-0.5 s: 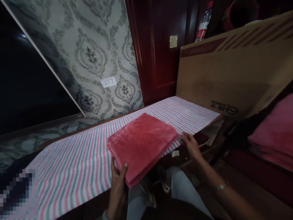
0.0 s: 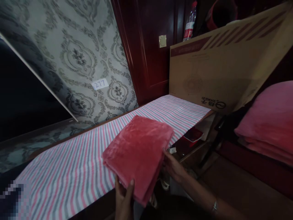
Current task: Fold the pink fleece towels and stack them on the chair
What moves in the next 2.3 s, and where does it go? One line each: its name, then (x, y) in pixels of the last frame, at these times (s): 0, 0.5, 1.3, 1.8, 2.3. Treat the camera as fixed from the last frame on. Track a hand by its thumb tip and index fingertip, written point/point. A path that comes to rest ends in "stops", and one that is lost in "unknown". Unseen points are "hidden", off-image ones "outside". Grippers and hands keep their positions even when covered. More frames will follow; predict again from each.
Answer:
folded pink fleece towel: (139, 155) (147, 157) (148, 141) (197, 130) outside
left hand: (131, 175)/(117, 169) (117, 178)/(117, 171) unknown
right hand: (162, 148)/(157, 149) (167, 148)/(165, 144) (169, 139)/(166, 132) (280, 113)/(255, 98) unknown

